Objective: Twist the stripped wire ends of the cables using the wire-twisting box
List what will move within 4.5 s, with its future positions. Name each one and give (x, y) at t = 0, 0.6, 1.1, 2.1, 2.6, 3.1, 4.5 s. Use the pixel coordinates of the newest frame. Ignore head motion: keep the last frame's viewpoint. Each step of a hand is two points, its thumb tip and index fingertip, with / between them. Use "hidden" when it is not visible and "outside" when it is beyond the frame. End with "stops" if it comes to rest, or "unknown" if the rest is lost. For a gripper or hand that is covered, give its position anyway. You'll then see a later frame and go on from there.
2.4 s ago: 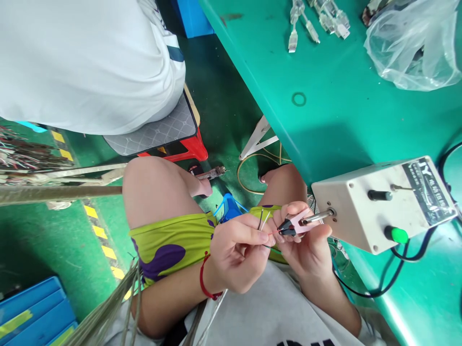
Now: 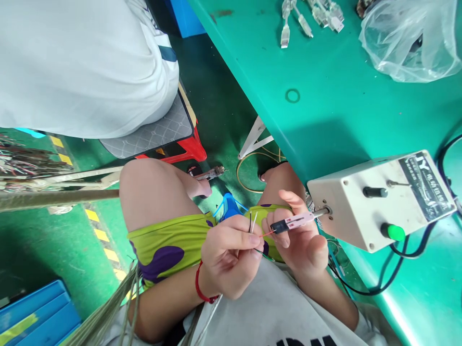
grey cable with stripped coloured wire ends: (254, 236) (255, 233) (259, 230) (250, 240) (253, 238) (258, 229) (240, 248)
left hand: (259, 245)/(262, 247) (262, 243)/(262, 245) (267, 239)/(267, 243) (257, 251)/(256, 256) (261, 250)/(257, 256) (265, 240)/(263, 242) (250, 260)/(247, 262)
right hand: (324, 234)/(280, 196) (324, 224)/(287, 211) (318, 216)/(284, 212) (305, 248)/(272, 200) (320, 222)/(285, 205) (315, 216)/(283, 220) (297, 253)/(275, 246)

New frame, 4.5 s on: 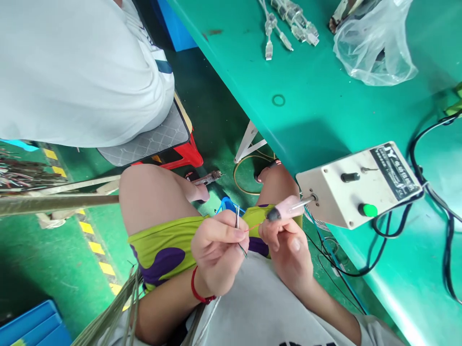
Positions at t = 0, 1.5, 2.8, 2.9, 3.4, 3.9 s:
grey cable with stripped coloured wire ends: (238, 234) (260, 261) (252, 245) (250, 244) (253, 246) (250, 254)
left hand: (247, 244)/(245, 245) (265, 269)/(264, 266) (257, 252)/(255, 245) (255, 251)/(255, 246) (259, 253)/(258, 249) (259, 262)/(256, 259)
right hand: (290, 238)/(271, 235) (269, 274)/(265, 266) (261, 252)/(263, 257) (262, 253)/(266, 258) (269, 256)/(272, 258) (283, 258)/(287, 261)

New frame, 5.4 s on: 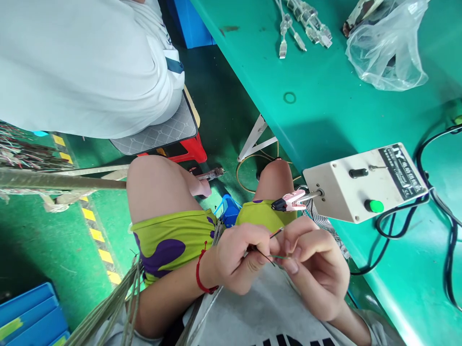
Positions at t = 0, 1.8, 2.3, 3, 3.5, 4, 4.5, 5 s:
grey cable with stripped coloured wire ends: (263, 252) (275, 254) (280, 260) (280, 261) (280, 255) (248, 240) (252, 215) (256, 211)
right hand: (284, 259)/(296, 266) (303, 264)/(298, 255) (290, 272)/(299, 275) (288, 264)/(290, 263) (291, 259)/(290, 261) (286, 231)/(291, 240) (306, 203)/(287, 189) (307, 197)/(284, 197)

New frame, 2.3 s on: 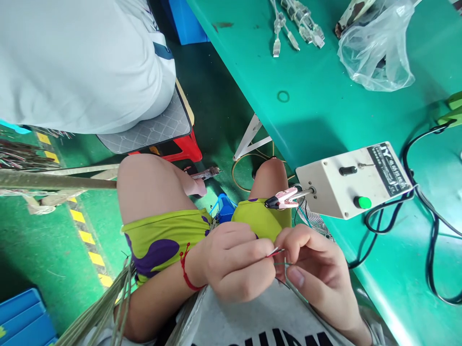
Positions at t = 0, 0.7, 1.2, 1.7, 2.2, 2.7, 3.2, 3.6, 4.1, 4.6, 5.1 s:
grey cable with stripped coloured wire ends: (273, 258) (272, 258) (273, 252) (241, 238) (245, 214) (249, 209) (251, 209) (252, 209) (248, 208) (241, 214) (247, 214)
left hand: (266, 266)/(260, 276) (267, 265)/(263, 273) (262, 259)/(261, 269) (244, 237)/(246, 250) (249, 217)/(253, 216) (254, 213)/(257, 212) (256, 211)/(258, 212) (255, 212)/(259, 212) (253, 213)/(255, 211) (247, 218)/(249, 218) (252, 217)/(255, 216)
right hand: (282, 268)/(290, 272) (281, 261)/(283, 260) (283, 256)/(283, 258) (279, 228)/(284, 238) (298, 201)/(280, 187) (299, 194)/(278, 195) (300, 195)/(276, 194) (300, 197)/(275, 193) (276, 221)/(266, 192) (291, 210)/(274, 183) (299, 198)/(275, 185)

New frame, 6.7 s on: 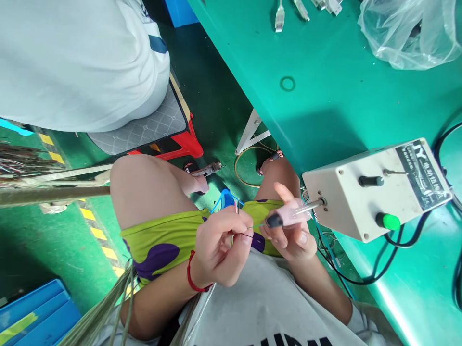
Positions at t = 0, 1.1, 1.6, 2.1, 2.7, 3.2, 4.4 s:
grey cable with stripped coloured wire ends: (240, 231) (241, 231) (249, 230) (248, 230) (246, 231) (236, 231) (273, 268)
left hand: (248, 232)/(249, 235) (248, 231)/(251, 237) (257, 232)/(258, 233) (255, 232)/(258, 234) (254, 234)/(256, 234) (244, 232)/(245, 233) (273, 300)/(277, 307)
right hand: (296, 231)/(276, 186) (307, 213)/(274, 195) (301, 212)/(277, 190) (274, 229)/(269, 212) (269, 245)/(256, 207) (273, 237)/(257, 218) (279, 265)/(276, 267)

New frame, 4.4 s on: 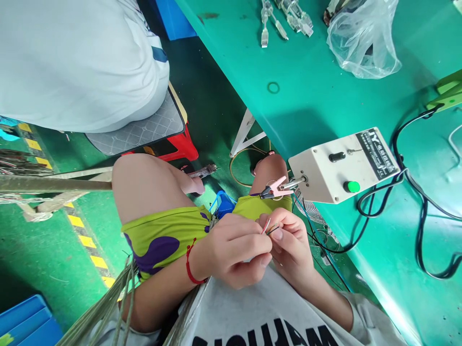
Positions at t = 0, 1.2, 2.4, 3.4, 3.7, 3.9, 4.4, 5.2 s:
grey cable with stripped coloured wire ends: (266, 232) (243, 200) (244, 197) (233, 202) (233, 201) (236, 201) (239, 200) (244, 196)
left hand: (266, 253)/(269, 259) (252, 202)/(251, 206) (252, 200)/(254, 202) (239, 204)/(245, 200) (240, 205)/(245, 200) (245, 204)/(248, 200) (248, 204)/(250, 199) (255, 196)/(254, 200)
right hand: (270, 227)/(268, 233) (295, 183)/(269, 181) (258, 203)/(256, 195) (248, 210)/(243, 200) (265, 203)/(262, 192) (280, 199)/(268, 191) (290, 181)/(267, 182) (291, 183)/(271, 187)

